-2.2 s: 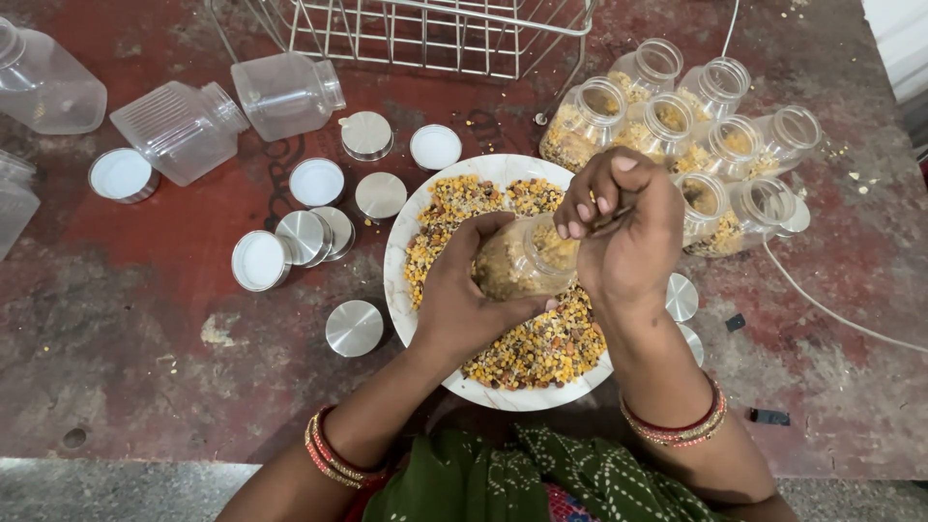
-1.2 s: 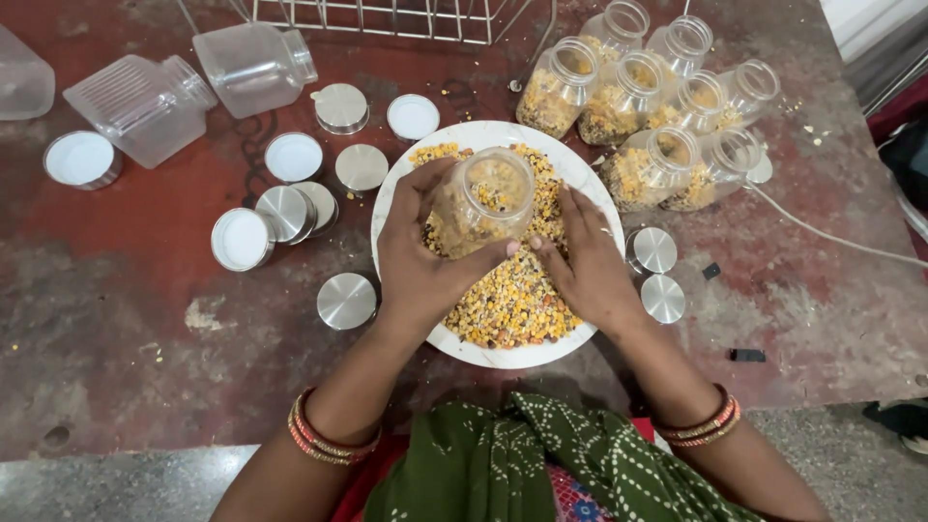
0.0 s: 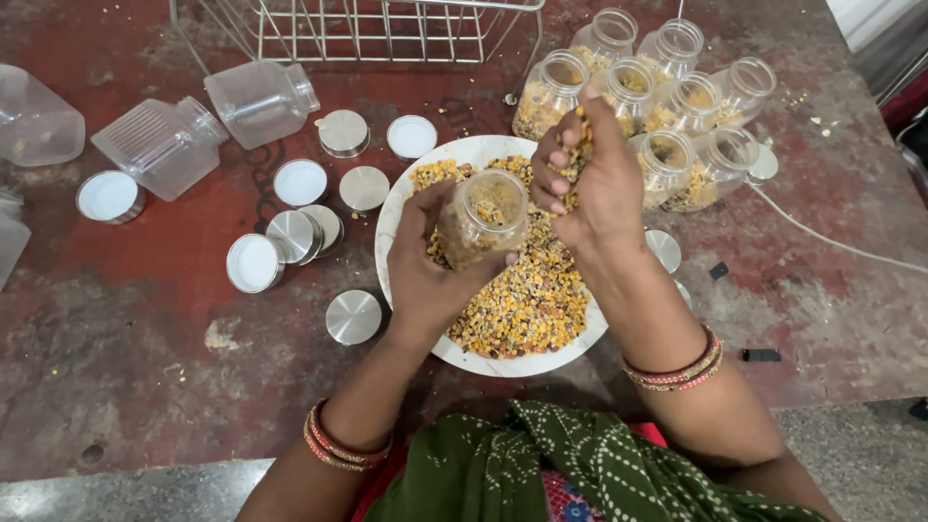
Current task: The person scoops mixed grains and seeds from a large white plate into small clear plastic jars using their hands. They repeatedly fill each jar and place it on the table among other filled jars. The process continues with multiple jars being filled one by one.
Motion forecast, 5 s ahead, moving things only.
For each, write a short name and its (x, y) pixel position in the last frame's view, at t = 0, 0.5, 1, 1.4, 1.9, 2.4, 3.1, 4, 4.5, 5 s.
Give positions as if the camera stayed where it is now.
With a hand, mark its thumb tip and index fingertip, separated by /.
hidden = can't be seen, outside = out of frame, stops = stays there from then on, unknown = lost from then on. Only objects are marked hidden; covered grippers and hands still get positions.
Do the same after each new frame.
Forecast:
clear plastic jar: (483, 219) (495, 224) (494, 225) (485, 218) (467, 203) (468, 203) (478, 211) (489, 222) (472, 208) (442, 194)
left hand: (510, 255)/(450, 181) (526, 260)/(466, 191) (528, 262)/(467, 193) (517, 253)/(454, 188) (497, 237)/(432, 174) (498, 237)/(434, 174) (507, 248)/(446, 179) (524, 261)/(461, 189) (503, 242)/(438, 179) (474, 226)/(401, 166)
right hand: (598, 89)/(576, 140) (606, 78)/(580, 131) (591, 88)/(582, 154) (614, 98)/(604, 149) (534, 218)/(535, 189) (502, 240)/(508, 218) (585, 97)/(574, 147) (572, 90)/(567, 147) (561, 145)/(552, 172) (477, 256)/(488, 223)

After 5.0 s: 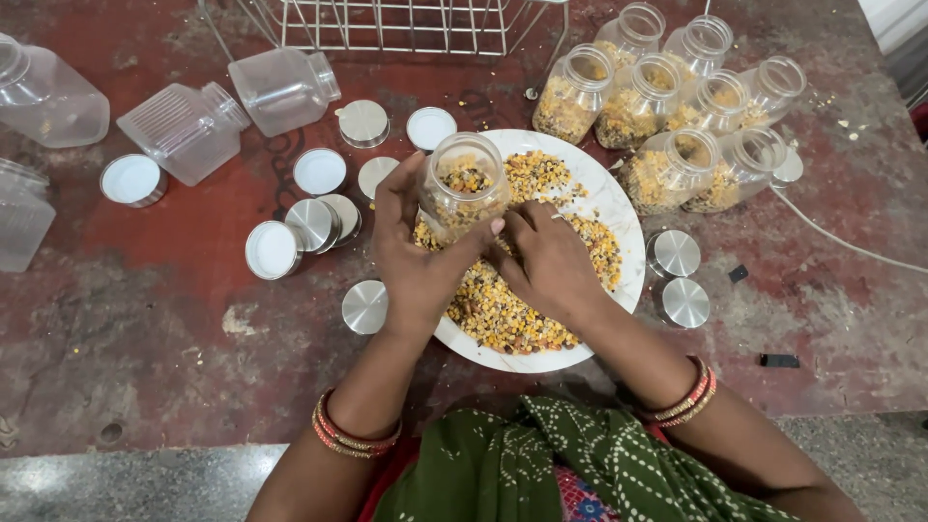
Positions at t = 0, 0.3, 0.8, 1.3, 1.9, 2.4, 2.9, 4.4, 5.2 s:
clear plastic jar: (461, 188) (466, 191) (488, 204) (506, 218) (507, 221) (489, 204) (447, 185) (508, 219) (502, 210)
left hand: (492, 222)/(421, 159) (495, 226)/(424, 161) (518, 240)/(455, 172) (532, 255)/(477, 182) (536, 258)/(479, 183) (510, 241)/(462, 173) (467, 213)/(415, 155) (534, 254)/(480, 179) (510, 245)/(481, 170)
right hand: (493, 252)/(505, 219) (503, 234)/(513, 233) (616, 111)/(608, 154) (631, 57)/(606, 113) (617, 63)/(595, 127) (581, 135)/(570, 163) (530, 231)/(536, 217) (603, 66)/(593, 121) (562, 218)/(550, 201)

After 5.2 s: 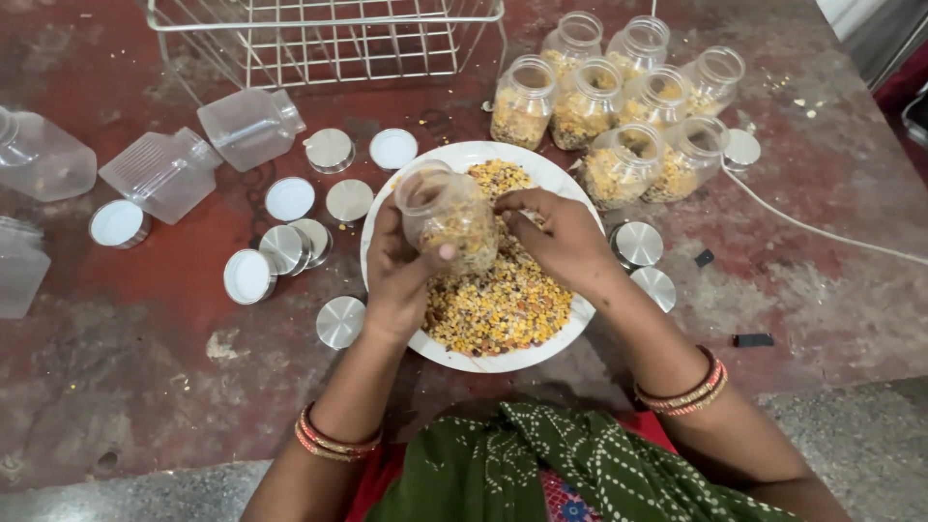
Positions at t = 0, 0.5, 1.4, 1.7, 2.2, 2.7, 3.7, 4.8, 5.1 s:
clear plastic jar: (448, 219) (596, 210) (700, 213) stops
clear plastic jar: (160, 174) (160, 174) (160, 174) (160, 174) (160, 174) (130, 171) (450, 255) (426, 239) (425, 242)
left hand: (455, 250)/(426, 184) (610, 251)/(579, 172) (654, 256)/(647, 191) (331, 196)/(266, 145) (199, 177)/(108, 133) (180, 207)/(98, 151) (480, 298)/(441, 226) (461, 277)/(407, 208) (465, 280)/(406, 207)
right hand: (514, 222)/(503, 207) (620, 273)/(641, 196) (742, 244)/(763, 225) (564, 302)/(558, 268) (432, 317)/(409, 291) (423, 293)/(437, 283) (507, 134)/(513, 184) (501, 217)/(496, 220) (509, 263)/(523, 214)

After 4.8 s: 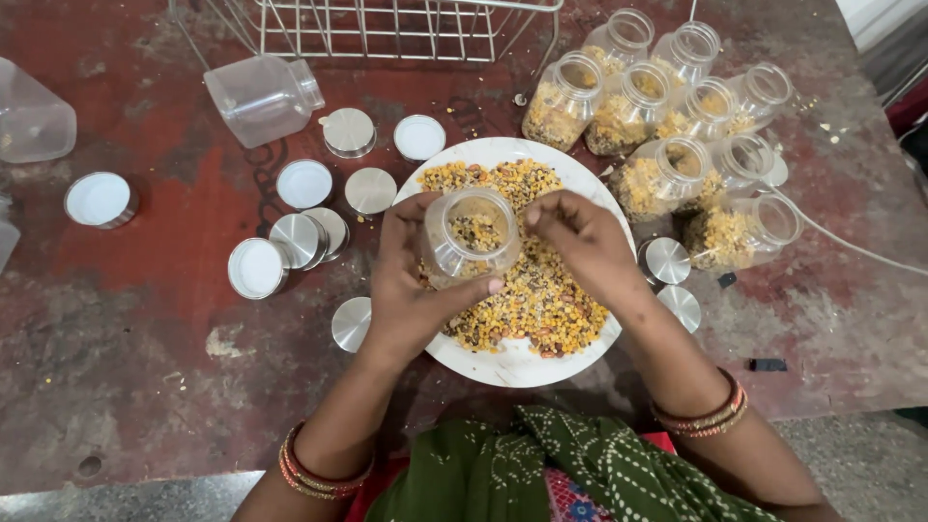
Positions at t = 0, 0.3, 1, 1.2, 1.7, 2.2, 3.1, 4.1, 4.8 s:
clear plastic jar: (468, 239) (467, 242) (464, 244) (473, 246) (492, 252) (491, 251) (450, 225) (486, 244) (486, 244)
left hand: (498, 281)/(440, 200) (501, 284)/(439, 199) (500, 283)/(439, 201) (503, 288)/(447, 202) (522, 291)/(471, 212) (526, 296)/(473, 213) (479, 264)/(416, 188) (518, 287)/(458, 207) (519, 286)/(462, 207)
right hand: (534, 216)/(525, 218) (533, 263)/(551, 212) (527, 198)/(522, 231) (578, 152)/(567, 200) (621, 113)/(588, 167) (609, 119)/(588, 180) (481, 267)/(488, 238) (605, 92)/(575, 143) (584, 111)/(570, 160)

